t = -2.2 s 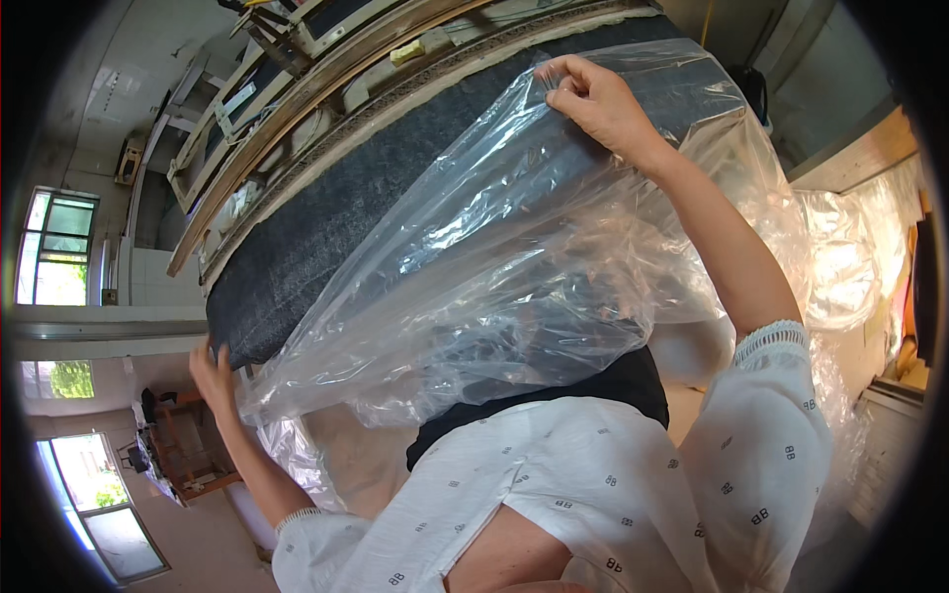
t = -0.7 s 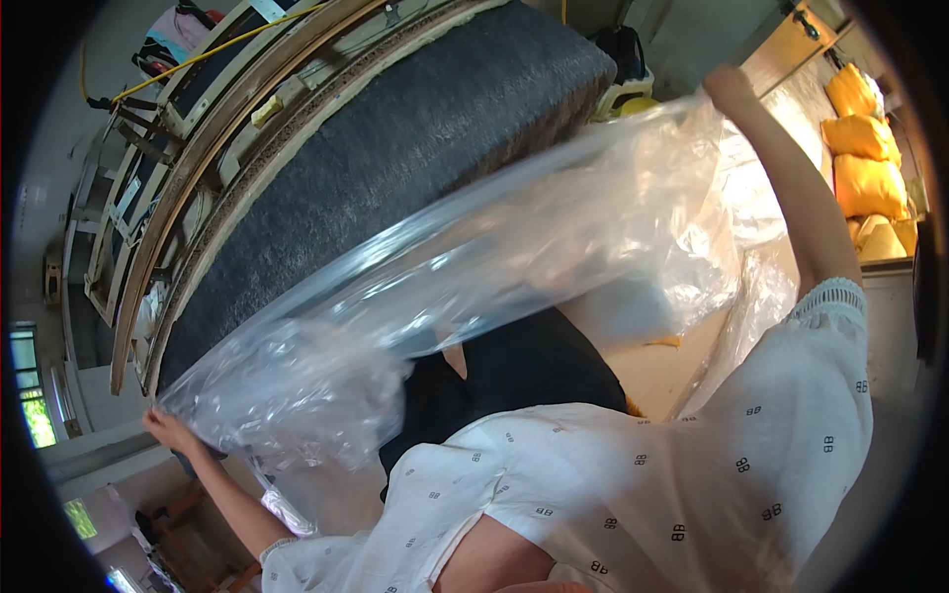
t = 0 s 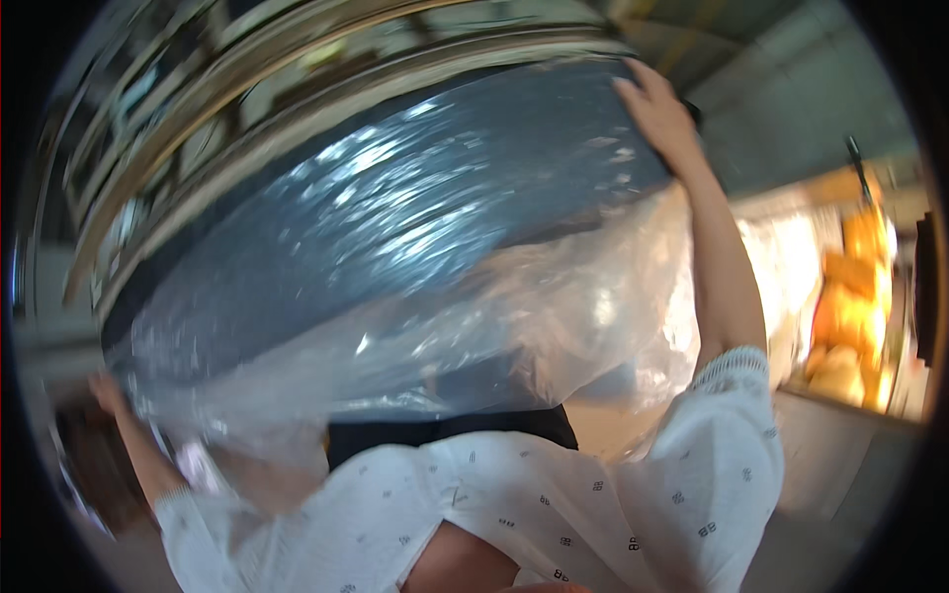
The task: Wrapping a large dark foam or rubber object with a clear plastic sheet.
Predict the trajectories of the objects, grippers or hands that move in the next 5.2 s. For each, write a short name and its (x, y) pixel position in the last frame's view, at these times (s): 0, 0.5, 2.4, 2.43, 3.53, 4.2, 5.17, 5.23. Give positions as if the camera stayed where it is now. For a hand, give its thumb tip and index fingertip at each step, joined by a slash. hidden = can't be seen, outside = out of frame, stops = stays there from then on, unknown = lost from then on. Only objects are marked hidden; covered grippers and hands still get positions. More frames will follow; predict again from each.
clear plastic sheet: (415, 259) (364, 294) (430, 289) (425, 276) (405, 304) (341, 273) (339, 265) (339, 266)
left hand: (100, 369)/(95, 373) (96, 310)/(97, 311) (93, 334)/(95, 331) (93, 340)/(95, 337) (87, 370)/(89, 369) (99, 344)/(101, 341) (96, 288)/(98, 293) (92, 297)/(98, 298)
right hand: (625, 85)/(638, 65) (505, 57)/(494, 58) (874, 205)/(894, 201) (819, 203)/(847, 185) (629, 166)/(638, 163) (654, 32)/(657, 25) (639, 26)/(663, 35) (641, 24)/(663, 34)

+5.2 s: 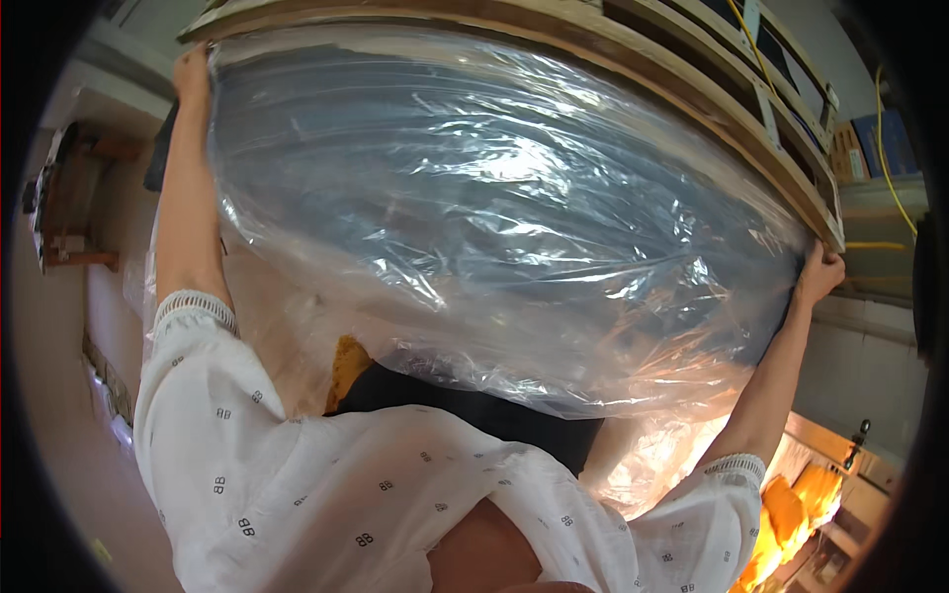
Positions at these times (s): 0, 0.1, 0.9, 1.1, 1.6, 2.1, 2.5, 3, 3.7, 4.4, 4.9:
clear plastic sheet: (497, 222) (499, 224) (562, 281) (574, 288) (612, 307) (632, 309) (630, 293) (570, 309) (513, 228) (519, 222) (523, 219)
left hand: (211, 42)/(207, 49) (199, 47)/(203, 53) (167, 96)/(157, 104) (340, 56)/(347, 39) (522, 112)/(518, 106) (519, 117)/(513, 118) (524, 125)/(519, 123) (252, 229)/(251, 222) (257, 69)/(264, 65) (324, 19)/(309, 33) (289, 27)/(288, 32)
right hand: (819, 240)/(825, 257) (822, 241)/(826, 256) (732, 436)/(737, 434) (689, 434)/(707, 426) (763, 406)/(759, 400) (788, 408)/(782, 397) (809, 347)/(806, 349) (764, 283)/(769, 288) (785, 209)/(782, 212) (764, 184)/(784, 201) (762, 216)/(767, 226)

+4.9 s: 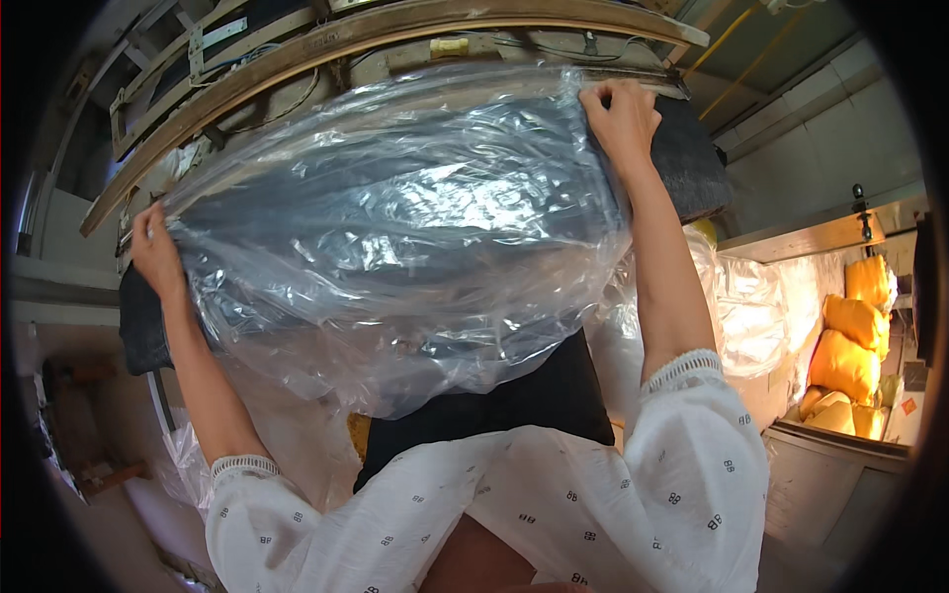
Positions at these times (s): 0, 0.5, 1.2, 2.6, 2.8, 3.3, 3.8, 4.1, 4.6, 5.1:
clear plastic sheet: (408, 237) (429, 273) (418, 298) (418, 321) (405, 325) (359, 335) (401, 298) (540, 311) (483, 267) (495, 269)
left hand: (156, 207)/(158, 210) (324, 198)/(322, 185) (602, 272)/(594, 264) (625, 301)/(633, 279) (614, 308)/(622, 285) (542, 354)/(559, 360) unknown
right hand: (593, 87)/(608, 92) (627, 181)/(617, 185) (641, 250)/(632, 234) (646, 291)/(671, 236) (651, 304)/(680, 254) (573, 371)/(558, 313) (777, 245)/(769, 235) (846, 232)/(850, 219) (735, 160)/(736, 137) (699, 190)/(709, 180)

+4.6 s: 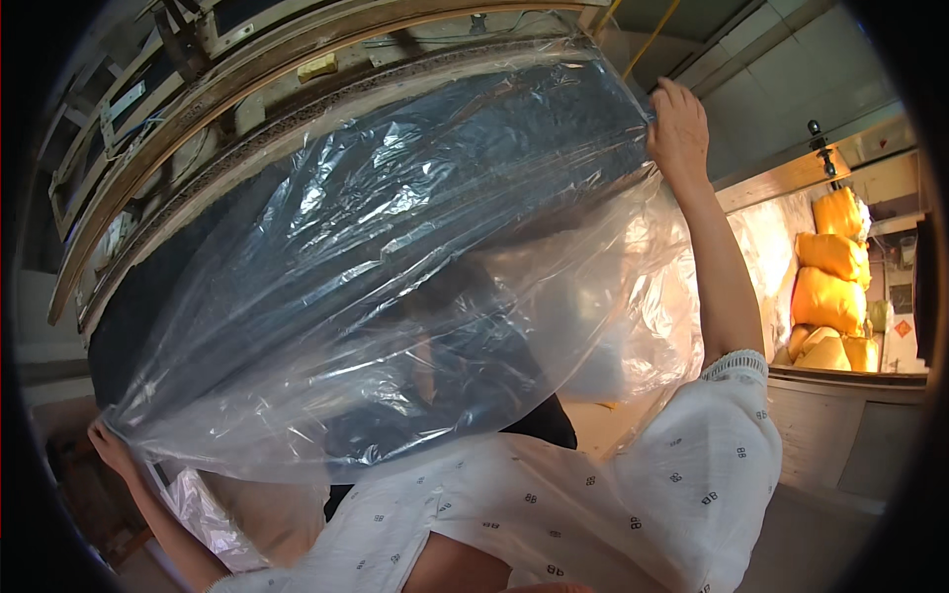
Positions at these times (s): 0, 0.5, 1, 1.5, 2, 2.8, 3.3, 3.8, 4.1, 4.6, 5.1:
clear plastic sheet: (408, 282) (427, 276) (364, 279) (373, 270) (315, 301) (318, 329) (405, 423) (393, 298) (394, 323) (382, 334) (383, 317)
left hand: (96, 422)/(95, 420) (84, 379)/(80, 379) (90, 379)/(90, 385) (80, 339)/(81, 340) (80, 342)/(81, 342) (86, 336)/(84, 336) (95, 315)/(94, 314) (88, 397)/(85, 398) (92, 393)/(90, 395) (88, 391)/(86, 395) (88, 403)/(87, 407)
right hand: (661, 118)/(658, 93) (623, 158)/(634, 145) (613, 80)/(613, 72) (460, 414)/(449, 418) (384, 359)/(373, 307) (460, 369)/(516, 319) (875, 277)/(876, 263) (632, 168)/(668, 125) (632, 129)/(648, 102) (521, 276)/(516, 256) (604, 142)/(602, 145)

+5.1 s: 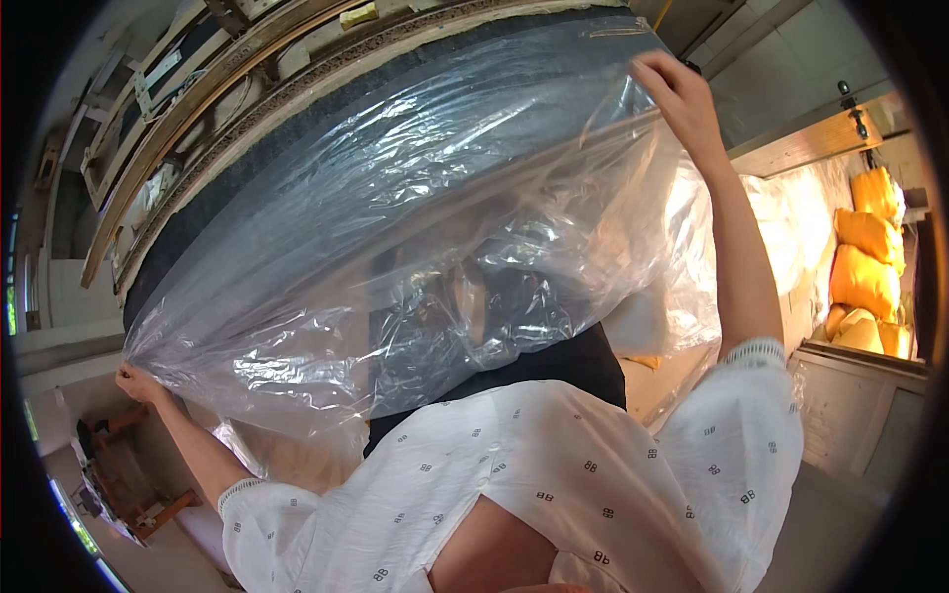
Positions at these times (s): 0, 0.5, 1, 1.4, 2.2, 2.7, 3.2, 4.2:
clear plastic sheet: (430, 245) (437, 242) (319, 238) (338, 228) (346, 214) (398, 207) (466, 184) (458, 181)
left hand: (122, 363)/(121, 367) (127, 459)/(124, 452) (105, 366)/(108, 358) (125, 270)/(126, 268) (106, 297)/(115, 289) (102, 373)/(100, 378) (243, 202)/(235, 199) (211, 299)/(210, 302)
right hand: (641, 69)/(640, 74) (549, 34)/(557, 33) outside outside outside (594, 81)/(597, 72) (674, 171)/(660, 165) (585, 15)/(587, 12)

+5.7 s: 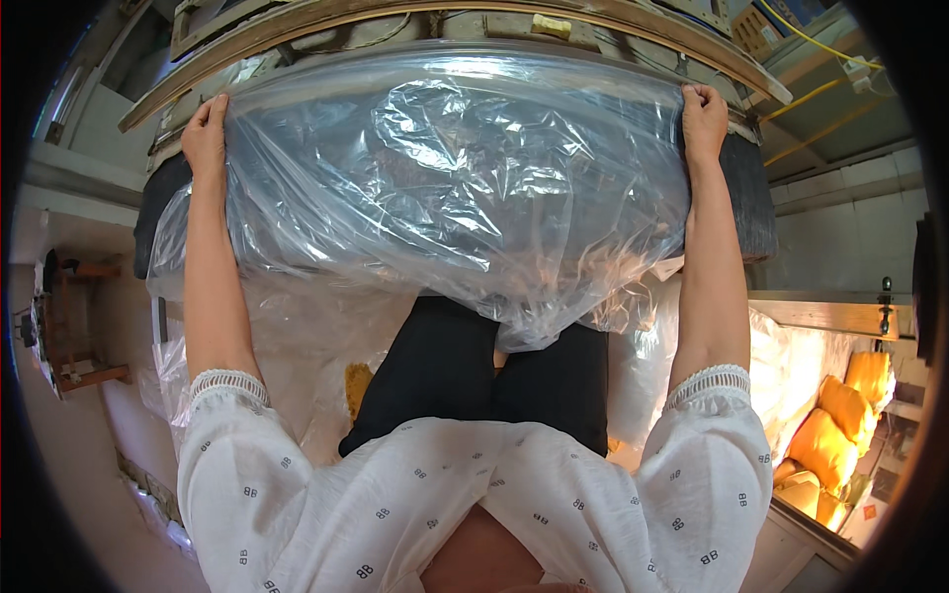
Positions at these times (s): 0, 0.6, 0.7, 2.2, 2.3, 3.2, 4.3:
clear plastic sheet: (452, 185) (455, 184) (458, 182) (415, 271) (414, 273) (417, 304) (254, 279)
small yellow sponge: (550, 25) hidden hidden (554, 24) (544, 24) (740, 96) (172, 125)
left hand: (223, 97)/(221, 99) (213, 104)/(210, 115) (212, 106)/(205, 115) (240, 190)/(235, 191) (239, 189)/(234, 191) (198, 207)/(197, 205) (216, 195)/(212, 205)
right hand: (686, 87)/(691, 89) (700, 87)/(715, 99) (700, 83)/(708, 100) (557, 34)/(571, 36) (551, 38)/(567, 39) (739, 109)/(742, 98) (172, 131)/(169, 124)

